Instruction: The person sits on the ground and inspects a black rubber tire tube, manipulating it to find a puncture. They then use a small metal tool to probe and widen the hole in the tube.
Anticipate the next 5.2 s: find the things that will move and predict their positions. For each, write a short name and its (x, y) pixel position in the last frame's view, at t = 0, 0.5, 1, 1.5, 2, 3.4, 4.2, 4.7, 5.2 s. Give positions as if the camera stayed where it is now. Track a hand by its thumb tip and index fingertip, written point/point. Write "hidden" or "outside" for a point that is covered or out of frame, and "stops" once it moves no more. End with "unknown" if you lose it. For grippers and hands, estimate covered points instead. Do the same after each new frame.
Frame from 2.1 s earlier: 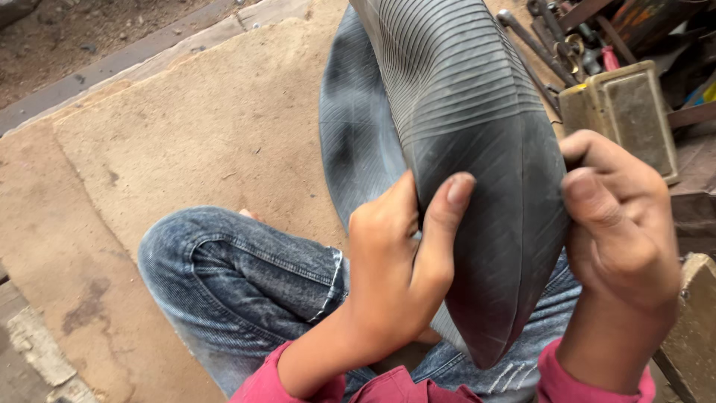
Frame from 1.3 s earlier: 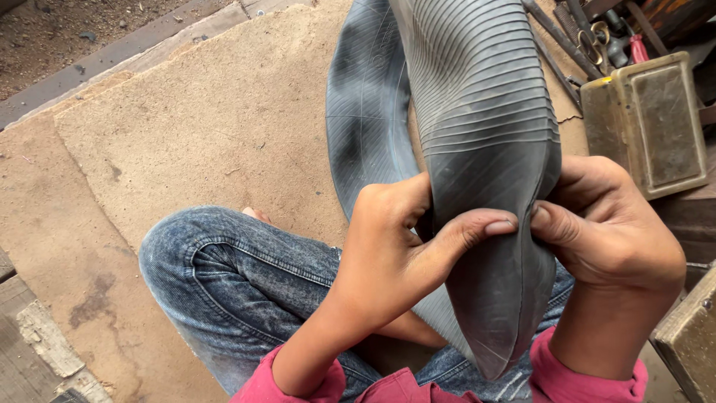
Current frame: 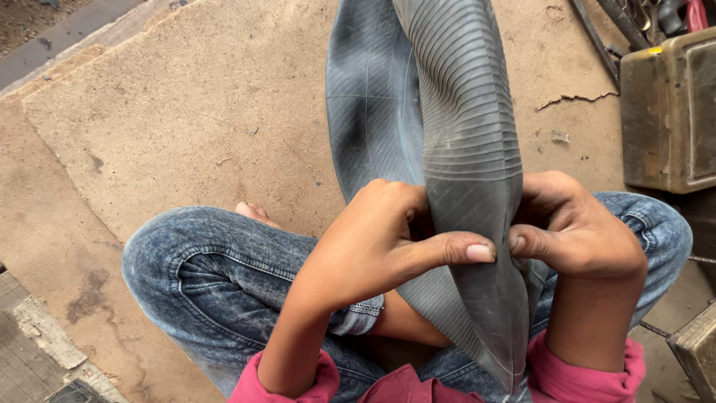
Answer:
black rubber inner tube: (468, 157) (462, 152) (472, 154) (479, 155) (480, 155) (479, 144) (480, 140) (512, 171) (591, 189)
left hand: (486, 253)/(442, 250) (463, 174)/(449, 196) (459, 173)/(443, 202) (502, 253)/(463, 245) (499, 245)/(438, 245) (505, 322)/(479, 232) (524, 277)/(475, 258) (533, 269)/(462, 95) (567, 212)/(542, 55)
right hand: (520, 238)/(476, 213) (543, 219)/(468, 179) (543, 212)/(502, 179) (562, 167)/(509, 138) (566, 217)/(497, 177) (522, 162)/(495, 145) (527, 144)/(512, 152) (572, 129)/(550, 128) (662, 115)/(648, 86)

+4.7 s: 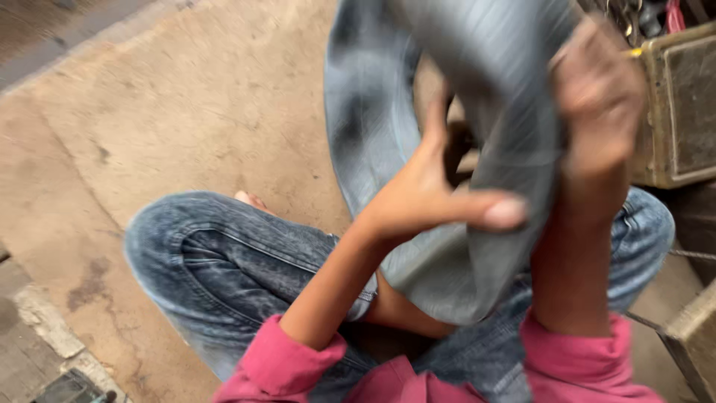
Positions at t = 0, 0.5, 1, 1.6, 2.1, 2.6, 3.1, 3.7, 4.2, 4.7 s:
black rubber inner tube: (498, 123) (568, 126) (431, 113) (425, 105) (419, 110) (417, 113) (396, 122) (464, 96) (449, 101) (433, 101)
left hand: (514, 203)/(451, 57) (532, 122)/outside (441, 181)/(438, 179) (406, 136)/(419, 146) (414, 145)/(412, 174) (458, 180)/(453, 169) (418, 166)/(413, 165) (529, 187)/(453, 170) (459, 125)/(413, 166) (458, 115)/(394, 166)
right hand: (553, 78)/(534, 82) (638, 58)/(626, 36) (516, 139)/(478, 106) (495, 144)/(461, 133) (493, 141)/(459, 133) (488, 129)/(468, 137) (465, 217)/(463, 116) (419, 259)/(407, 193) (459, 264)/(441, 173) (462, 227)/(442, 215)

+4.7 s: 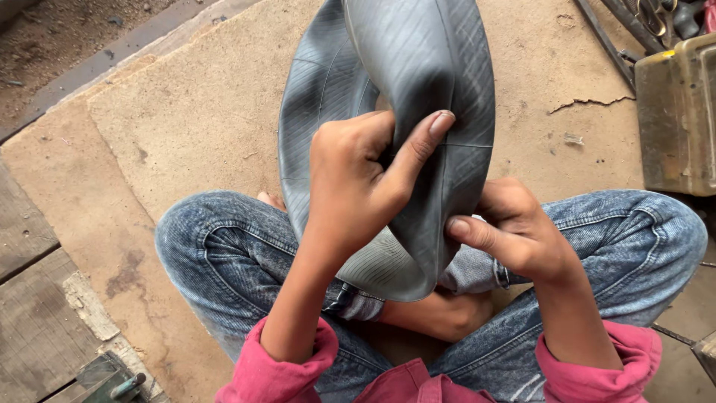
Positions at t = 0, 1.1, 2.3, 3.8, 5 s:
black rubber inner tube: (425, 106) (422, 124) (456, 129) (503, 121) (525, 116)
left hand: (443, 117)/(388, 165) (424, 248)/(404, 222) (439, 202)/(338, 162) (471, 212)/(465, 225) (516, 177)/(515, 222)
right hand: (455, 227)/(438, 216) (469, 206)/(454, 200) (645, 98)/(632, 49) (555, 124)/(534, 111) (549, 215)/(532, 147)

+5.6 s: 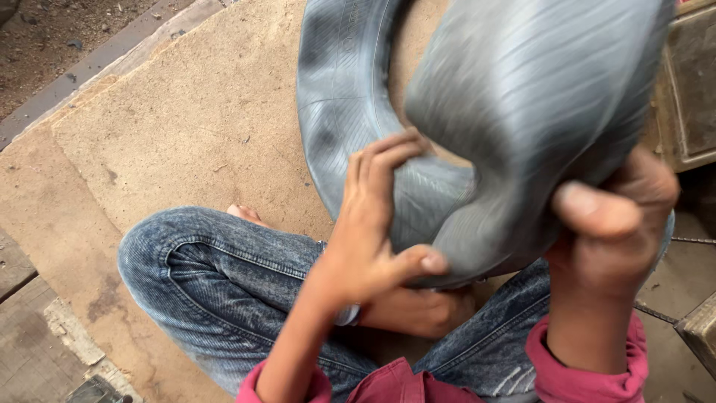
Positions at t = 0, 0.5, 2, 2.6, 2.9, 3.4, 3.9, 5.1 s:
black rubber inner tube: (503, 134) (537, 147) (501, 135) (488, 141) (487, 136) (489, 137) (481, 143) (444, 142)
left hand: (446, 263)/(414, 165) (431, 257)/(448, 178) (518, 280)/(417, 116) (480, 208)/(470, 211) (482, 184)/(468, 210) (445, 274)/(452, 188) (443, 221)/(417, 203) (398, 187)/(406, 209)
right hand: (572, 195)/(554, 142) (693, 145)/(682, 78) (552, 161)/(530, 117) (544, 158)/(513, 125) (471, 262)/(482, 219) (476, 210)/(467, 188) (507, 175)/(498, 161) (455, 236)/(472, 179)

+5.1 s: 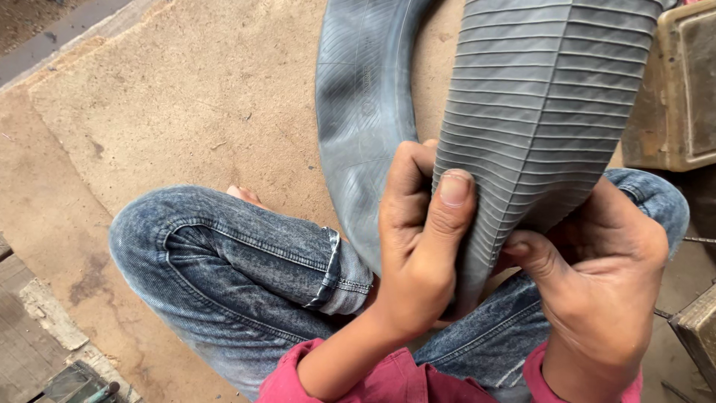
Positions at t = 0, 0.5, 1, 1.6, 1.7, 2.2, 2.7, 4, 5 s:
black rubber inner tube: (509, 129) (476, 109) (465, 101) (501, 97) (502, 97) (401, 72) (392, 124) (414, 49) (505, 44)
left hand: (455, 179)/(458, 203) (445, 159)/(448, 177) (445, 147)/(438, 166) (513, 155)/(445, 98) (511, 164)/(445, 85) (415, 94)/(408, 76) (493, 137)/(473, 114) (462, 126)/(456, 104) (515, 198)/(510, 176)
right hand: (512, 236)/(528, 172) (481, 218)/(498, 171) (484, 207)/(493, 150) (513, 164)/(517, 117) (502, 151)/(510, 115) (327, 45)/(332, 36) (335, 86)/(339, 82) (573, 88)/(574, 86) (532, 130)/(539, 127)

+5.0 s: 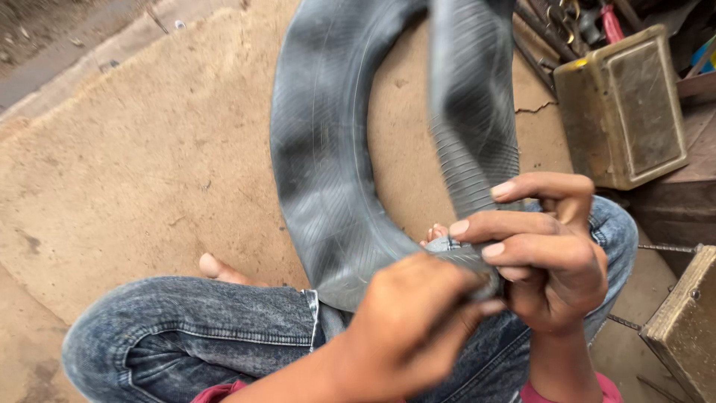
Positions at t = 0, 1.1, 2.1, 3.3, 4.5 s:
black rubber inner tube: (459, 146) (383, 164) (376, 174) (385, 201) (354, 182)
left hand: (488, 308)/(481, 288) (466, 270)/(456, 271) (473, 304)/(459, 287) (492, 298)/(515, 267) (514, 264)/(545, 202)
right hand: (501, 259)/(505, 242) (525, 220)/(520, 214) (535, 287)/(505, 255) (506, 343)/(519, 337) (598, 220)/(569, 190)

